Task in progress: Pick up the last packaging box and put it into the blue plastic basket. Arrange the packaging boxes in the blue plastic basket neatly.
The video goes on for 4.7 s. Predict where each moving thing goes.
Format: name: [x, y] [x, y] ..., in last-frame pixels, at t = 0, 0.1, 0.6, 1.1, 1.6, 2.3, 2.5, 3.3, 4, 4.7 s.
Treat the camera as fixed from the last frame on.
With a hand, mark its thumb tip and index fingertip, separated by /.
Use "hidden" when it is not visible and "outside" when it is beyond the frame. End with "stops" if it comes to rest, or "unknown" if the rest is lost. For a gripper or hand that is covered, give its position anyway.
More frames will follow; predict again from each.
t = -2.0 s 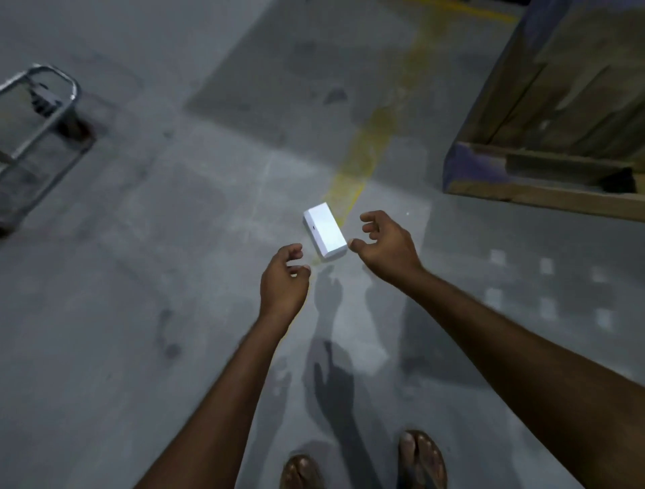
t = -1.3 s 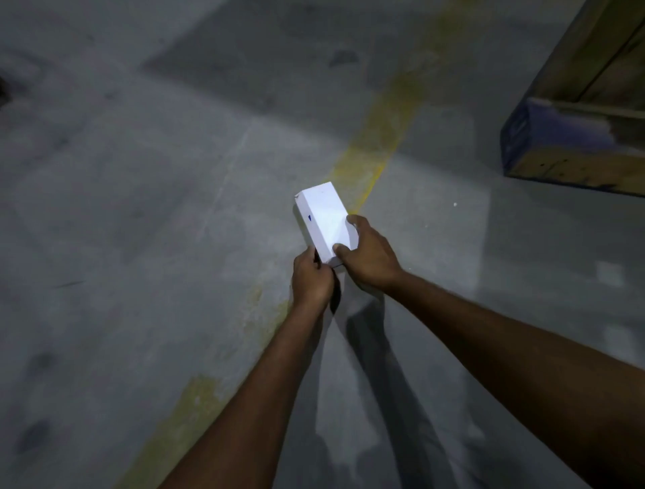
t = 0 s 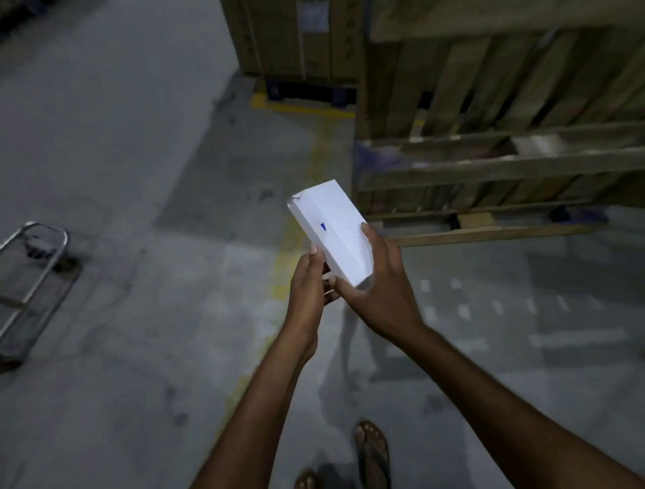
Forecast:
long plain white box with blue mark: [332, 232] [387, 210] outside hidden hidden hidden hidden hidden hidden hidden
left hand: [316, 246]/[330, 246] [375, 222]/[392, 226] unknown
right hand: [332, 278]/[368, 225] [397, 272]/[457, 201] unknown

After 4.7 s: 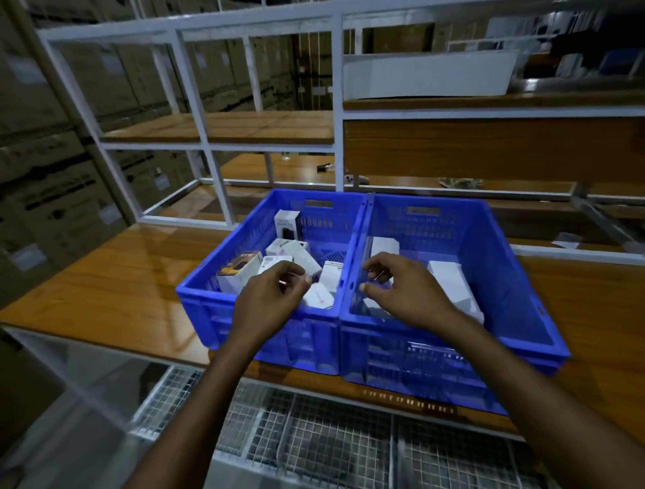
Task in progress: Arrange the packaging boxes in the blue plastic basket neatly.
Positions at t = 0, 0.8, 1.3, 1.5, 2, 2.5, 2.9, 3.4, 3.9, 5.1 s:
small white Portronics charger box: [285, 248] [285, 248] [285, 248] [288, 247] [303, 249] [302, 254] [304, 248] [301, 240] [299, 241] [287, 228]
left hand: [305, 275]/[299, 276] [255, 230]/[254, 225] [269, 230]/[272, 224] [274, 232]/[278, 226] [285, 242]/[287, 235] [285, 244]/[286, 235] [290, 234]/[289, 228] [288, 233]/[296, 220] [284, 242]/[298, 226] [273, 223]/[279, 218]
right hand: [360, 283]/[362, 268] [290, 229]/[297, 222] [278, 242]/[290, 241] [278, 244]/[289, 246] [295, 240]/[309, 238] [299, 248]/[309, 248] [314, 246]/[317, 250] [303, 244]/[305, 242] [294, 238]/[305, 218] [290, 235]/[294, 224]

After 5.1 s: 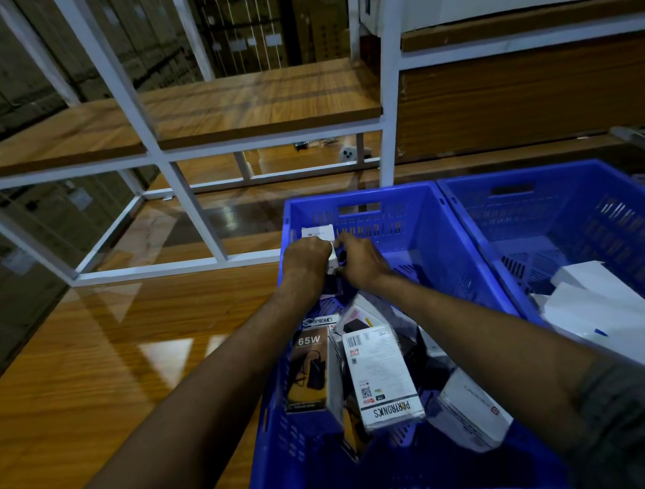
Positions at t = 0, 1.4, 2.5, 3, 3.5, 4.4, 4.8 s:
small white Portronics charger box: [367, 319] [367, 319] [364, 303] [342, 272] [325, 278] [343, 235] [346, 227]
left hand: [315, 262]/[318, 251] [322, 264]/[322, 247] [338, 303]/[344, 298] [316, 259]/[312, 248] [308, 270]/[303, 254] [320, 257]/[327, 245] [339, 240]/[331, 218]
right hand: [339, 271]/[340, 252] [335, 286]/[343, 273] [372, 309]/[367, 286] [353, 278]/[342, 247] [337, 292]/[333, 266] [356, 217]/[361, 208] [367, 223]/[366, 227]

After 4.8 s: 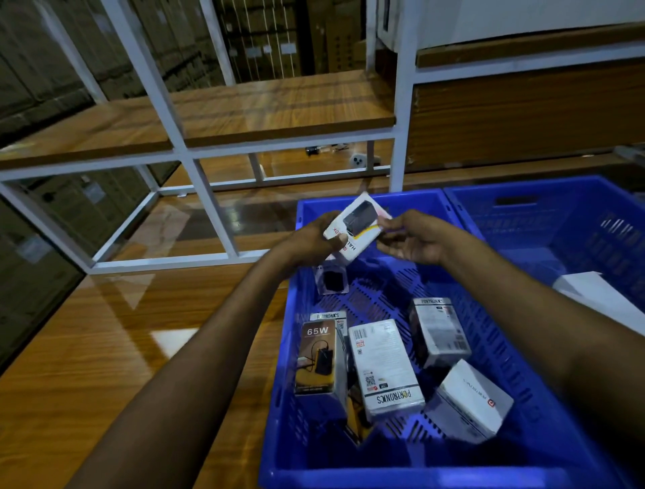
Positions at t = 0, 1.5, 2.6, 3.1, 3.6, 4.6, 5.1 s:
small white Portronics charger box: [357, 227] [338, 276] [331, 284] stops
small white Portronics charger box: [385, 368] [385, 368] [385, 368] [386, 375] [391, 308] [392, 274] [385, 231]
left hand: [349, 239]/[342, 219] [319, 267]/[321, 253] [324, 292]/[323, 289] [354, 336]/[348, 337] [379, 280]/[374, 294] [396, 241]/[391, 256] [364, 217]/[353, 215]
right hand: [376, 225]/[375, 228] [332, 284]/[349, 263] [359, 304]/[372, 310] [384, 353]/[381, 349] [401, 309]/[387, 285] [391, 271]/[380, 229] [402, 232]/[402, 236]

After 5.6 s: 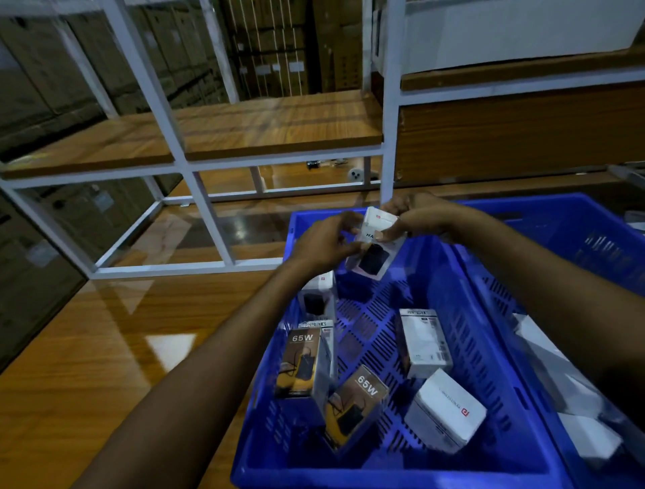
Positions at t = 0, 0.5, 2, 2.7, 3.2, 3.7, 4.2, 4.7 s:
small white Portronics charger box: [376, 244] [363, 250] [347, 255] [342, 260] stops
white and brown 65W charger box: [302, 372] [302, 372] [302, 372] [302, 388] [305, 411] stops
left hand: [366, 248]/[360, 219] [348, 251]/[347, 236] [328, 260]/[329, 253] [292, 346]/[303, 335] [280, 370]/[304, 371] [291, 380]/[296, 371] [299, 386]/[305, 359] [295, 386]/[300, 362]
right hand: [382, 241]/[377, 225] [367, 260]/[365, 242] [353, 274]/[365, 244] [324, 381]/[307, 358] [328, 412]/[305, 383] [335, 410]/[309, 380] [317, 412]/[303, 381] [311, 413]/[299, 384]

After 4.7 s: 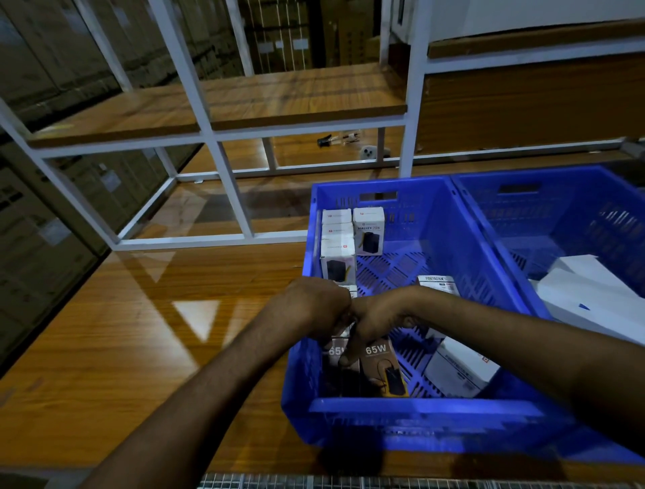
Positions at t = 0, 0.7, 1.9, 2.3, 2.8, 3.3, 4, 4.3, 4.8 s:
white and brown 65W charger box: [341, 359] [348, 355] [373, 277] [384, 266] [392, 244] [387, 250] [371, 247] stops
left hand: [329, 335]/[332, 315] [346, 343]/[342, 327] [366, 282]/[372, 235] [375, 270]/[377, 225] [382, 247]/[385, 206] [376, 259]/[373, 225] [362, 249]/[360, 225] [361, 245]/[358, 220] [361, 243]/[356, 215]
right hand: [343, 361]/[328, 338] [350, 363]/[335, 341] [397, 259]/[374, 235] [407, 252]/[391, 226] [415, 242]/[405, 208] [406, 256]/[400, 226] [386, 254]/[384, 227] [383, 252]/[385, 224] [373, 253]/[388, 230]

